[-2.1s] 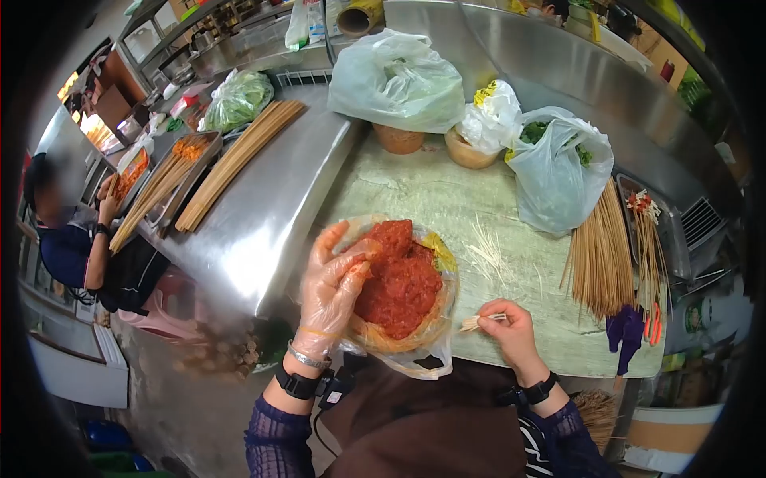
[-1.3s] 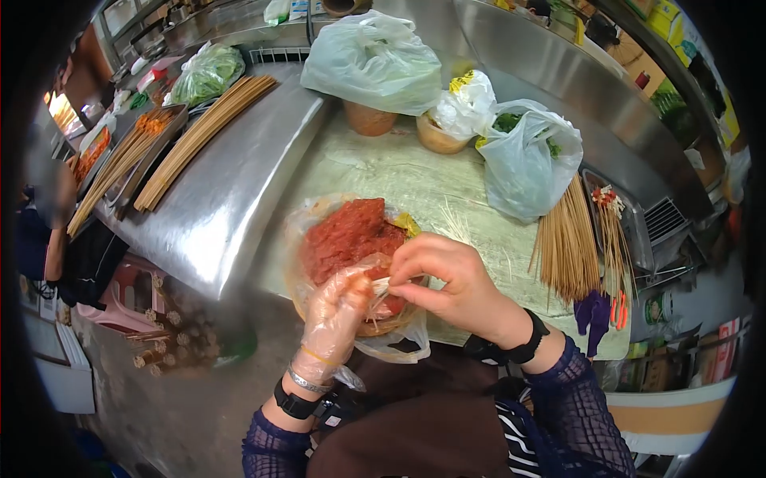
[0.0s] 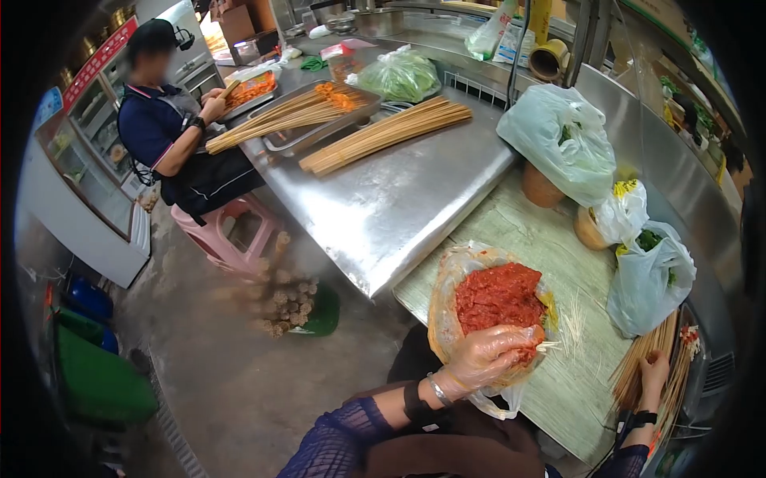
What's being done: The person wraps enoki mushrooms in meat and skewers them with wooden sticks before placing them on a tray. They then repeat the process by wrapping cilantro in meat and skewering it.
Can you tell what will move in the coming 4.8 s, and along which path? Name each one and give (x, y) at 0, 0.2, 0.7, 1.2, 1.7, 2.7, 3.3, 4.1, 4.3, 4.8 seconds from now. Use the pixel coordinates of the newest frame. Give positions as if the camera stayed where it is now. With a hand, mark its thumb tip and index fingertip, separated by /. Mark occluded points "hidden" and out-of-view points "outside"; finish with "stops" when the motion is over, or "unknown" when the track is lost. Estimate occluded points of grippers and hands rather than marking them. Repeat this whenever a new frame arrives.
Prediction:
small bunch of enoki mushrooms: (542, 347) (543, 346) (542, 346) (543, 346) (536, 326) (539, 342) (531, 331) (535, 312) stops
slice of red marinated meat: (528, 348) (528, 348) (528, 348) (529, 349) (521, 334) (525, 345) (517, 337) (523, 328) (523, 324) (523, 318)
pair of wooden skewers: hidden hidden hidden (656, 361) (643, 362) (637, 375) (641, 377) (613, 382) (610, 387) (579, 446)
left hand: (516, 354)/(530, 339) (516, 353)/(530, 339) (516, 355)/(531, 339) (515, 356)/(532, 338) (517, 340)/(524, 321) (537, 354)/(543, 338) (528, 343)/(532, 326) (535, 331)/(540, 315) (534, 330)/(537, 311) (527, 332)/(527, 311)
right hand: (647, 361)/(655, 354) (646, 363)/(649, 364) (650, 361)/(648, 365) (664, 356)/(659, 359) (631, 363)/(624, 360) (622, 363)/(609, 362) (616, 361)/(601, 362) (606, 368)/(594, 366) (603, 369)/(590, 366) (554, 385)/(561, 375)

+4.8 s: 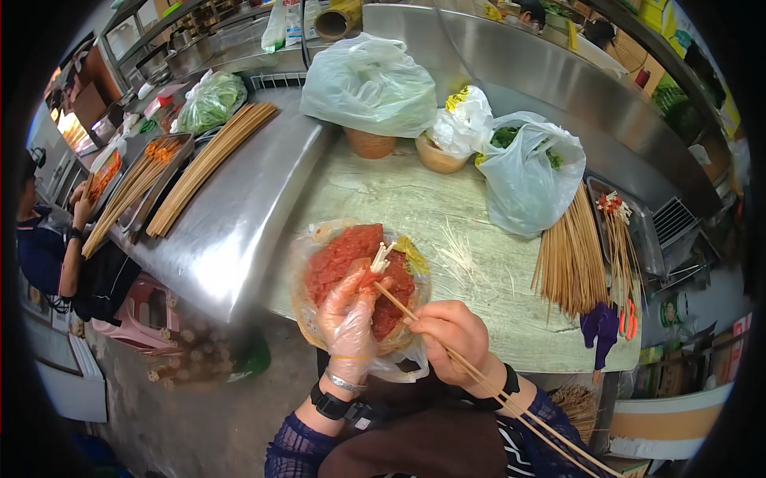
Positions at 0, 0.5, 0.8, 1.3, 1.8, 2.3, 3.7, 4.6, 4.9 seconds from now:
small bunch of enoki mushrooms: (379, 262) (470, 212) (511, 189) (619, 206) stops
slice of red marinated meat: (370, 278) (318, 265) (504, 199) (609, 202) stops
pair of wooden skewers: (493, 390) (483, 349) (588, 287) (634, 257) (627, 261) (627, 261) hidden hidden hidden
left hand: (371, 292)/(363, 271) (328, 274)/(318, 252) (331, 294)/(312, 262) (363, 296)/(346, 267) (365, 301)/(346, 272) (357, 298)/(348, 276) (330, 297)/(324, 280) (344, 300)/(341, 282) (342, 302)/(345, 284)
right hand: (423, 336)/(417, 324) (453, 335)/(442, 325) (605, 303)/(596, 287) (636, 239)/(628, 235) (631, 272)/(650, 273) (624, 267)/(631, 253) (573, 393)/(575, 393) (534, 386)/(530, 379) (487, 273)/(487, 271)

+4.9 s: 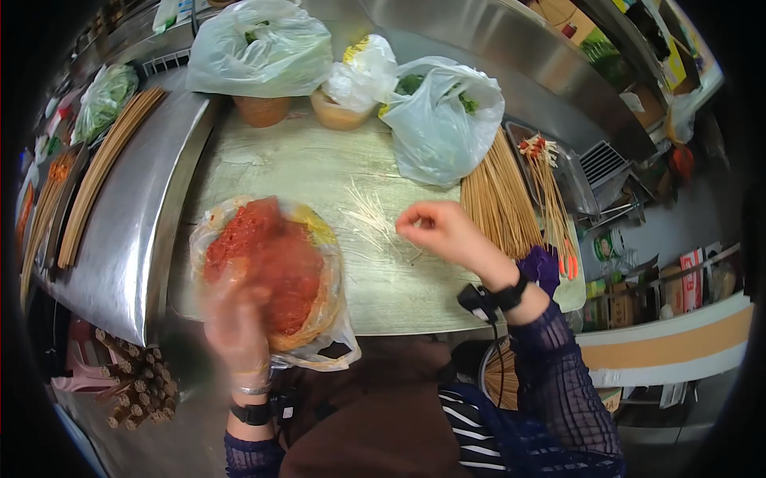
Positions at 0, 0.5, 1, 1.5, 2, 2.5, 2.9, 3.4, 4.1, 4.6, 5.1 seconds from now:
small bunch of enoki mushrooms: (370, 215) (370, 215) (370, 215) (370, 215) (370, 215) (370, 215) (374, 214) (370, 207) (437, 191) (446, 228) (427, 229)
right hand: (404, 232)/(404, 229) (359, 198)/(382, 198) (371, 203)/(379, 201) (386, 191)/(396, 193) (405, 224)/(411, 218) (385, 209)/(392, 205) (370, 208)/(382, 197) (370, 201)/(375, 191) (437, 188)/(433, 186) (444, 229)/(449, 228) (433, 228)/(438, 225)

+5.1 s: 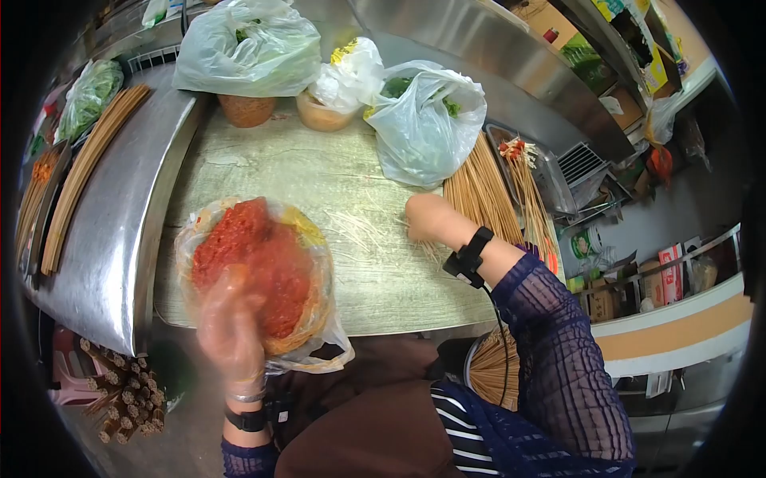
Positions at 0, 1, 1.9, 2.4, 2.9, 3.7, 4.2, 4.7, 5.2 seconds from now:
small bunch of enoki mushrooms: (412, 229) (399, 221) (317, 282) (337, 278) (336, 285) (370, 273) stops
slice of red marinated meat: hidden hidden hidden hidden hidden (261, 261) (212, 294) (237, 290) (220, 289)
left hand: (241, 301)/(236, 280) (265, 299)/(261, 281) (304, 293)/(310, 268) (301, 283)/(297, 276) (301, 285)/(296, 269) (264, 279)/(272, 261) (206, 276)/(225, 276) (221, 275)/(228, 256) (222, 292)/(202, 248)
right hand: (418, 229)/(423, 225) (394, 232)/(389, 223) (340, 290)/(335, 284) (330, 317)/(312, 247) (337, 290)/(337, 281) (371, 275)/(369, 269) stops

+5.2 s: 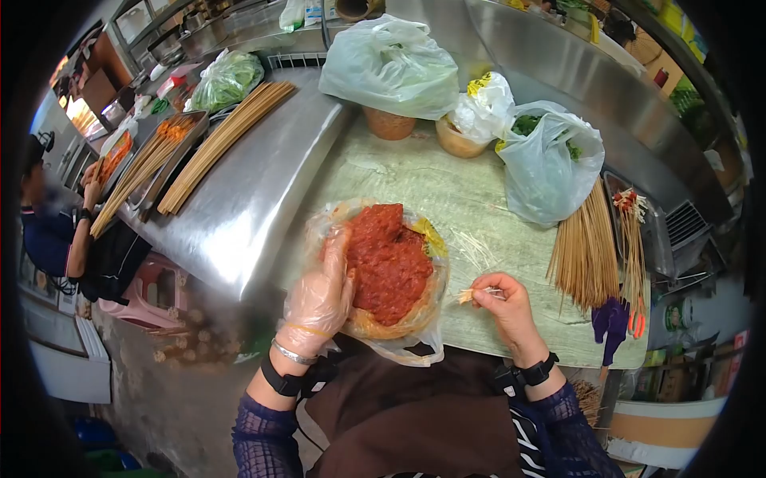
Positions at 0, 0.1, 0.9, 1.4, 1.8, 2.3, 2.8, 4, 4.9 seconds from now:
small bunch of enoki mushrooms: (476, 294) (474, 297) (484, 296) (484, 293) (444, 294) (406, 292) (414, 278) (390, 262) (413, 271)
slice of red marinated meat: (348, 269) (349, 268) (352, 265) (351, 263) (384, 276) (390, 289) (391, 285) (379, 282) (393, 281)
pair of wooden skewers: hidden hidden hidden hidden hidden hidden hidden (626, 208) (519, 263)
left hand: (349, 272)/(343, 233) (337, 275)/(333, 234) (349, 253)/(361, 244) (349, 253)/(355, 244) (374, 262)/(379, 259) (383, 275)/(397, 268) (390, 288)/(395, 270) (372, 273)/(374, 255) (386, 289)/(390, 273)
right hand: (477, 294)/(478, 287) (474, 298)/(475, 291) (484, 295)/(485, 289) (480, 294)/(483, 288) (448, 299)/(449, 292) (418, 298)/(419, 291) (473, 264)/(471, 254) (616, 218)/(613, 222) (500, 249)/(481, 258)

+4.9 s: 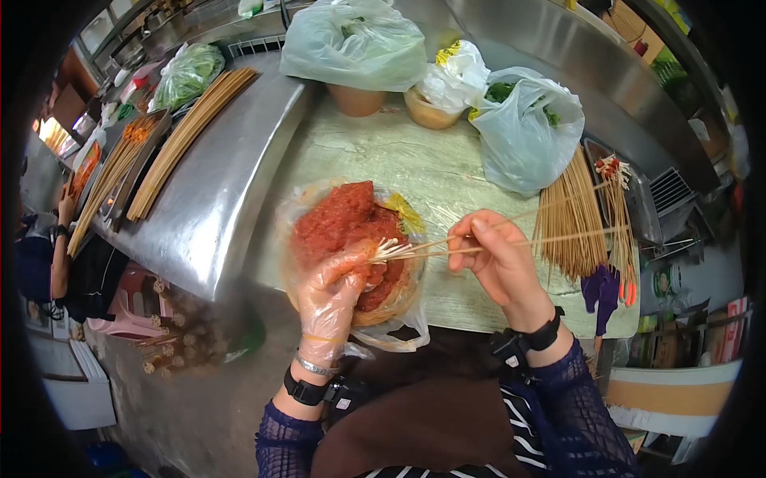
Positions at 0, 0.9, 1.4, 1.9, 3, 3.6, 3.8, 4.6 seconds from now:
small bunch of enoki mushrooms: (388, 251) (390, 254) (392, 251) (393, 249) (346, 222) (347, 217) (343, 217) (465, 168)
slice of red marinated meat: (367, 264) (373, 268) (375, 266) (376, 266) (346, 249) (346, 246) (338, 244) (460, 182)
pair of wooden skewers: (503, 235) (507, 226) (511, 226) (518, 222) (499, 291) (515, 325) (505, 336) (534, 240)
left hand: (360, 273)/(363, 255) (372, 274)/(372, 252) (371, 275)/(373, 251) (367, 273)/(370, 253) (330, 257)/(332, 235) (326, 252)/(330, 233) (329, 252)/(327, 232) (308, 252)/(289, 223)
right hand: (480, 221)/(460, 232) (477, 215)/(460, 233) (479, 213)/(460, 230) (478, 210)/(460, 225) (465, 280)/(442, 278) (445, 290)/(427, 285) (431, 294)/(417, 286) (584, 276)/(568, 261)

